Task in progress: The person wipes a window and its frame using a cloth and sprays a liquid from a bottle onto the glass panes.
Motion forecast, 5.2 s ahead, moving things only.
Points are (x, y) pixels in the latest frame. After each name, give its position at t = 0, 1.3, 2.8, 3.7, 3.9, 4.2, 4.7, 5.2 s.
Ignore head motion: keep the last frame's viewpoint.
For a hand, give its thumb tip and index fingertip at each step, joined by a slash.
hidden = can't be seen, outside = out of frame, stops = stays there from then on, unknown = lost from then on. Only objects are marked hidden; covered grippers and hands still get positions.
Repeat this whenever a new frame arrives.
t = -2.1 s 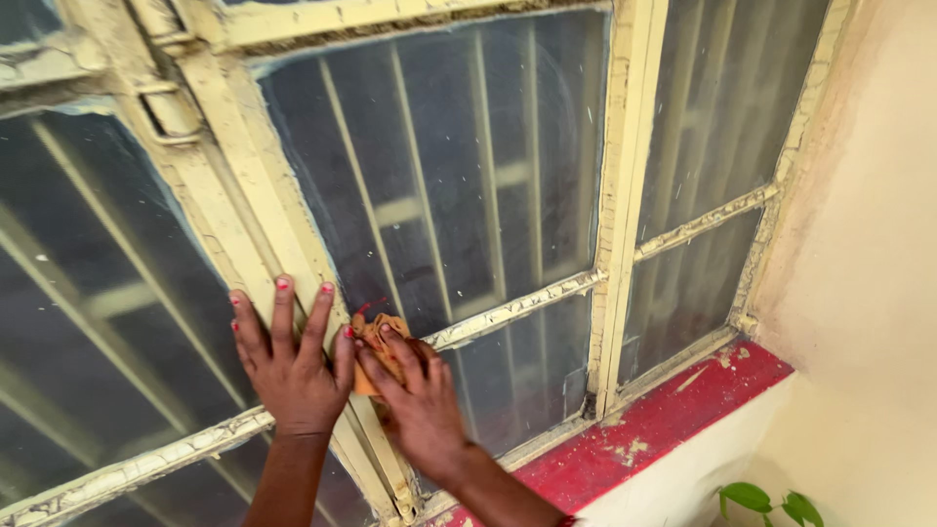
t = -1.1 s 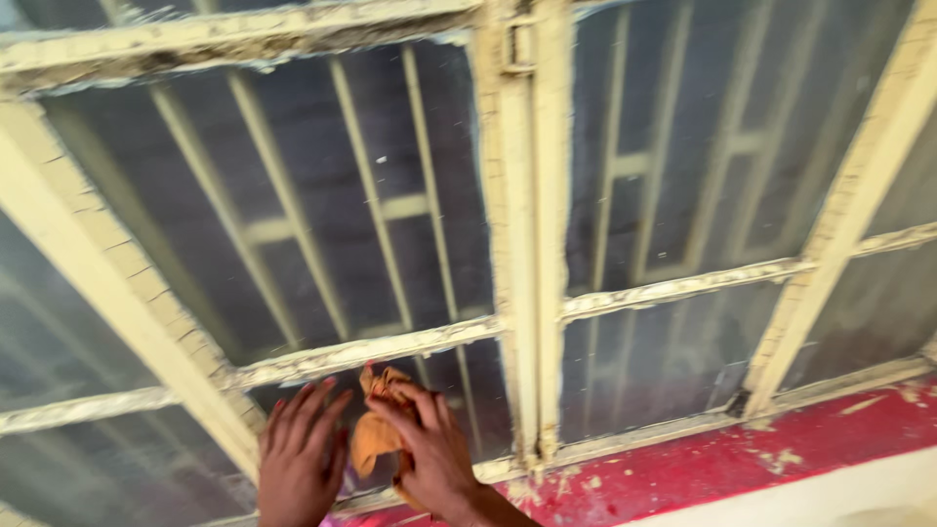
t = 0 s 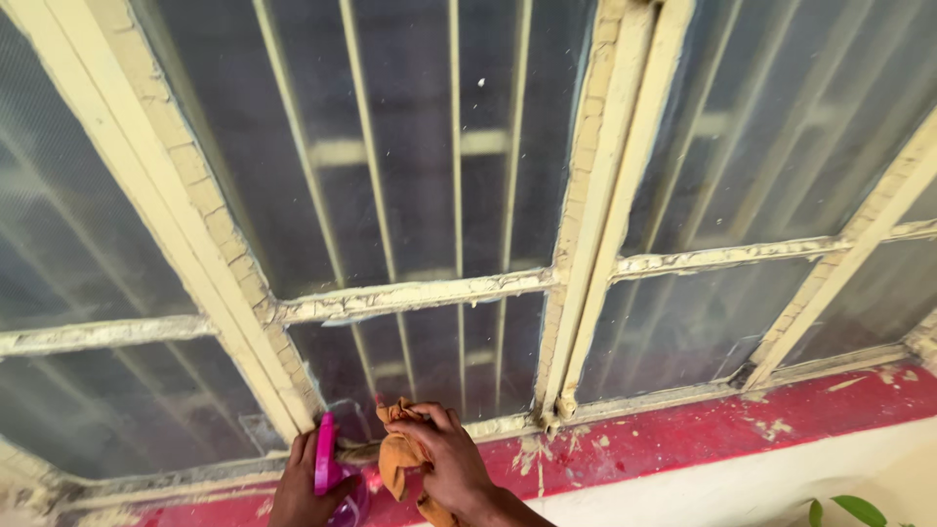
orange cloth: (403, 457) outside outside outside outside outside outside outside
pink spray bottle: (340, 480) outside outside outside outside outside outside outside
left hand: (363, 479)/(330, 418) outside outside outside outside outside outside outside
right hand: (431, 475)/(393, 432) outside outside outside outside outside unknown

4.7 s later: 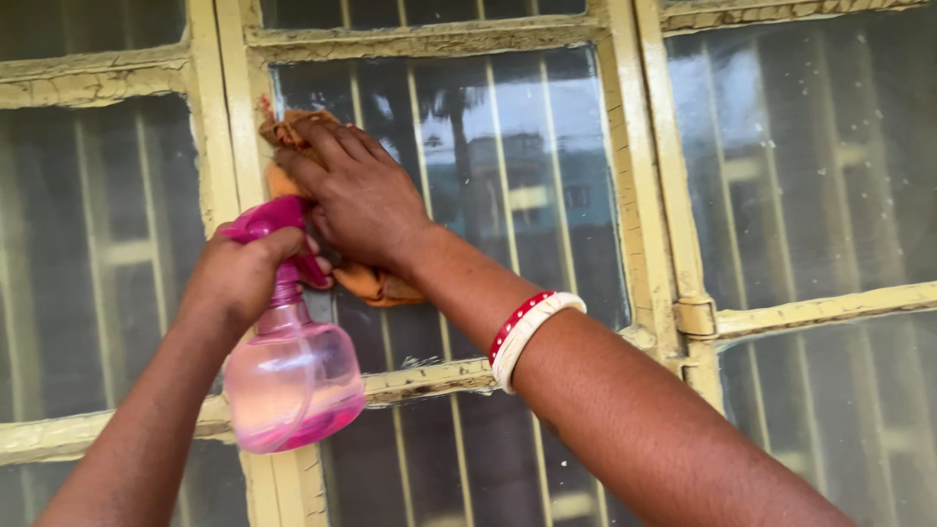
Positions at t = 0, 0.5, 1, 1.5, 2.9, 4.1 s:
orange cloth: (315, 205) (530, 144) (502, 178) (315, 194) (414, 232) (509, 284)
pink spray bottle: (290, 348) (287, 347) (293, 345) (307, 343) (305, 350) (381, 330)
left hand: (297, 238)/(311, 243) (299, 235)/(311, 246) (301, 234)/(313, 245) (299, 236)/(309, 239) (299, 236)/(311, 247) (399, 219)/(400, 236)
right hand: (311, 209)/(283, 148) (546, 127)/(519, 73) (479, 162)/(502, 98) (292, 187)/(288, 132) (394, 223)/(399, 163) (503, 300)/(489, 252)

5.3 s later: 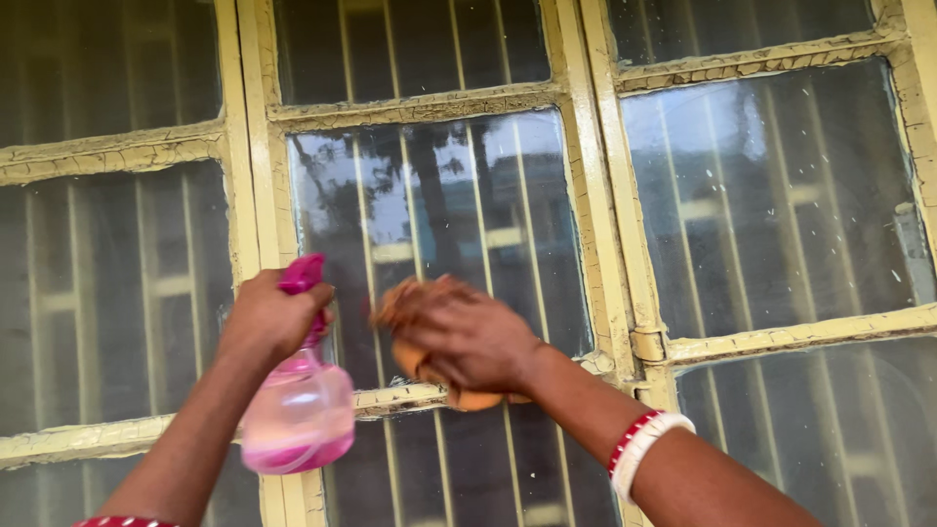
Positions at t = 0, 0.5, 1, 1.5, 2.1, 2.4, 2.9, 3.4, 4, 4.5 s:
orange cloth: (425, 348) (432, 230) (437, 197) (336, 296) (404, 403) (493, 320) (412, 356) (312, 316) (394, 206) (509, 196)
pink spray bottle: (299, 385) (262, 386) (222, 390) (231, 394) (275, 418) (254, 415) (234, 419) (246, 428) (261, 427) (258, 425)
left hand: (326, 292)/(323, 311) (278, 292)/(280, 309) (252, 297)/(258, 313) (261, 300)/(255, 321) (307, 326)/(292, 348) (278, 322)/(275, 343) (264, 324)/(266, 347) (267, 327)/(266, 350) (286, 339)/(269, 346) (287, 337)/(268, 343)
right hand: (423, 376)/(400, 336) (435, 220)/(412, 175) (429, 175)/(436, 131) (321, 312)/(299, 260) (409, 428)/(357, 404) (494, 317)/(454, 268) (398, 379)/(375, 337) (286, 312)/(275, 264) (397, 176)/(386, 131) (507, 165)/(516, 121)

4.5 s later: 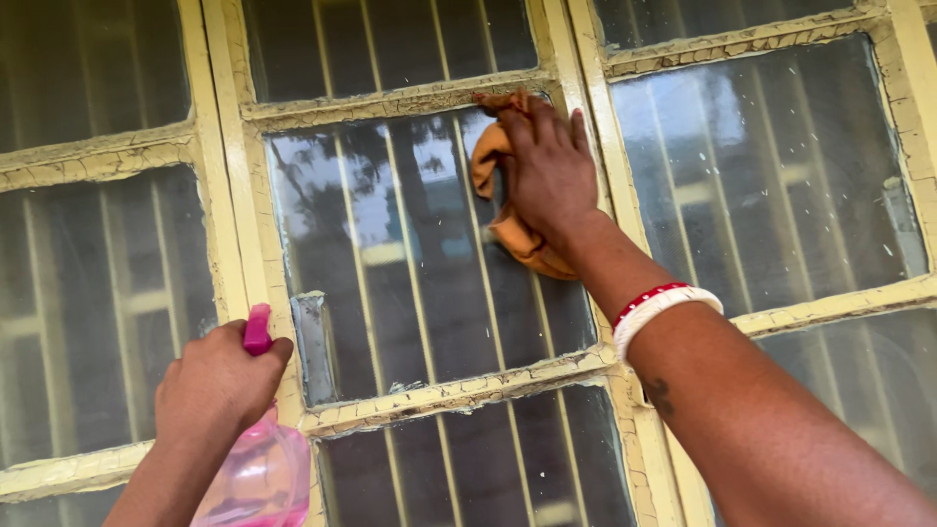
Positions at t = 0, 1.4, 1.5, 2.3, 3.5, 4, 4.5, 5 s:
orange cloth: (507, 187) (418, 302) (464, 274) (484, 324) (484, 389) (539, 392) (355, 434) (366, 457)
pink spray bottle: (256, 444) (260, 460) (257, 467) (253, 473) (252, 494) (252, 519) (252, 518) outside
left hand: (282, 347)/(261, 355) (291, 353)/(262, 360) (290, 360)/(262, 368) (282, 363)/(259, 376) (282, 383)/(263, 394) (279, 413)/(264, 425) (284, 402)/(266, 406) (275, 428)/(250, 423)
right hand: (504, 155)/(510, 108) (402, 308)/(396, 245) (452, 263)/(438, 214) (484, 314)/(466, 272) (480, 402)/(452, 355) (540, 382)/(520, 334) (340, 452)/(326, 397) (352, 461)/(336, 404)

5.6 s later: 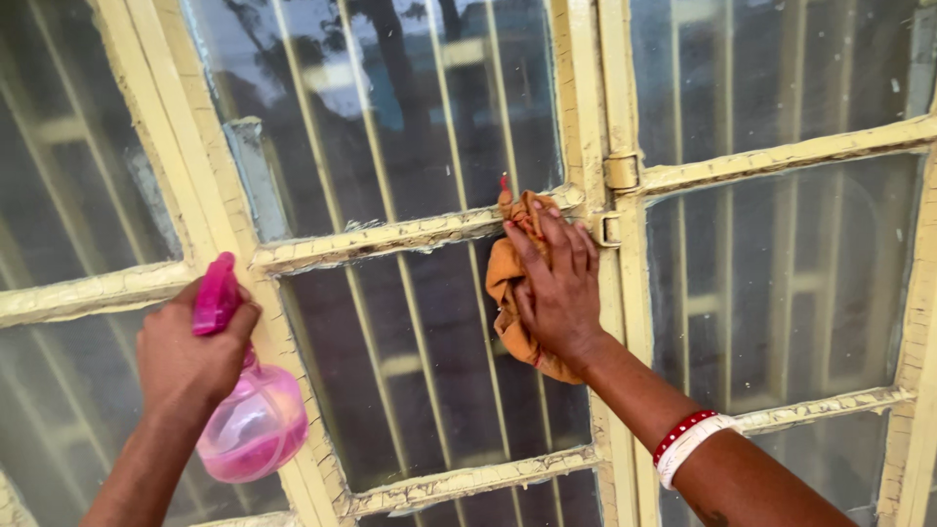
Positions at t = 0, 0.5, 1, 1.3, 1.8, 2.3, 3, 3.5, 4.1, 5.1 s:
orange cloth: (520, 285) (484, 310) (320, 349) (363, 342) (528, 316) (527, 317) (313, 364) (380, 344) (527, 311) (343, 438)
pink spray bottle: (246, 392) (259, 405) (276, 409) (276, 413) (359, 425) (369, 414) (272, 422) (313, 443) (345, 438) outside
left hand: (253, 304)/(239, 300) (274, 318)/(267, 313) (286, 323)/(273, 305) (289, 324)/(278, 311) (374, 344)/(363, 332) (392, 333)/(382, 323) (280, 357)/(261, 327) (326, 361)/(314, 345) (353, 350)/(341, 335) (303, 443)/(287, 414)
right hand: (528, 279)/(513, 225) (484, 299)/(470, 245) (317, 355)/(293, 297) (356, 353)/(332, 288) (542, 303)/(521, 251) (532, 303)/(521, 249) (289, 380)/(279, 322) (365, 366)/(359, 292) (529, 304)/(533, 243) (344, 460)/(310, 414)

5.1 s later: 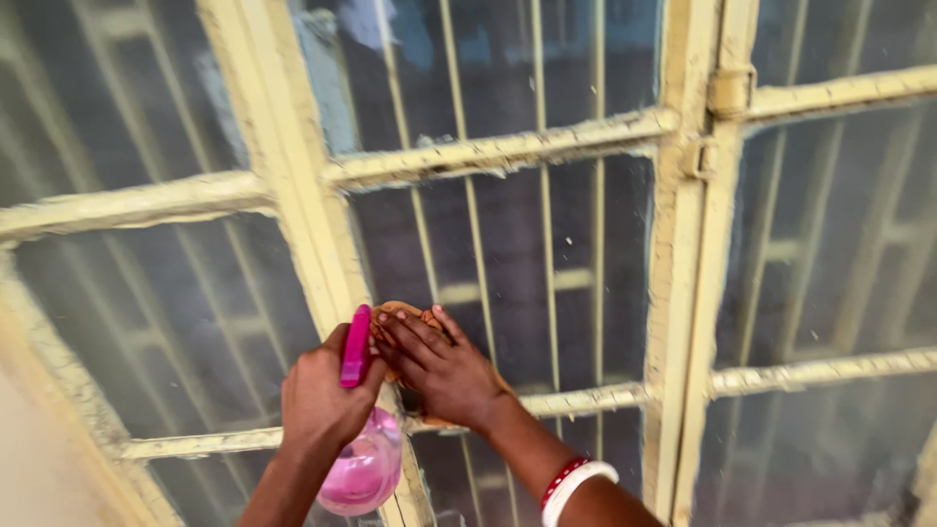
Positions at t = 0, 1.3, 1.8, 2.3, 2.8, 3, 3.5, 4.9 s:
orange cloth: (410, 359) (808, 173) outside outside outside outside outside outside
pink spray bottle: (359, 435) (728, 277) (836, 80) (803, 10) (791, 13) (794, 15) (813, 16) outside
left hand: (377, 360)/(358, 332) (776, 184)/(751, 178) outside outside outside outside outside outside
right hand: (410, 379)/(380, 334) (827, 156)/(840, 105) outside outside outside outside outside outside

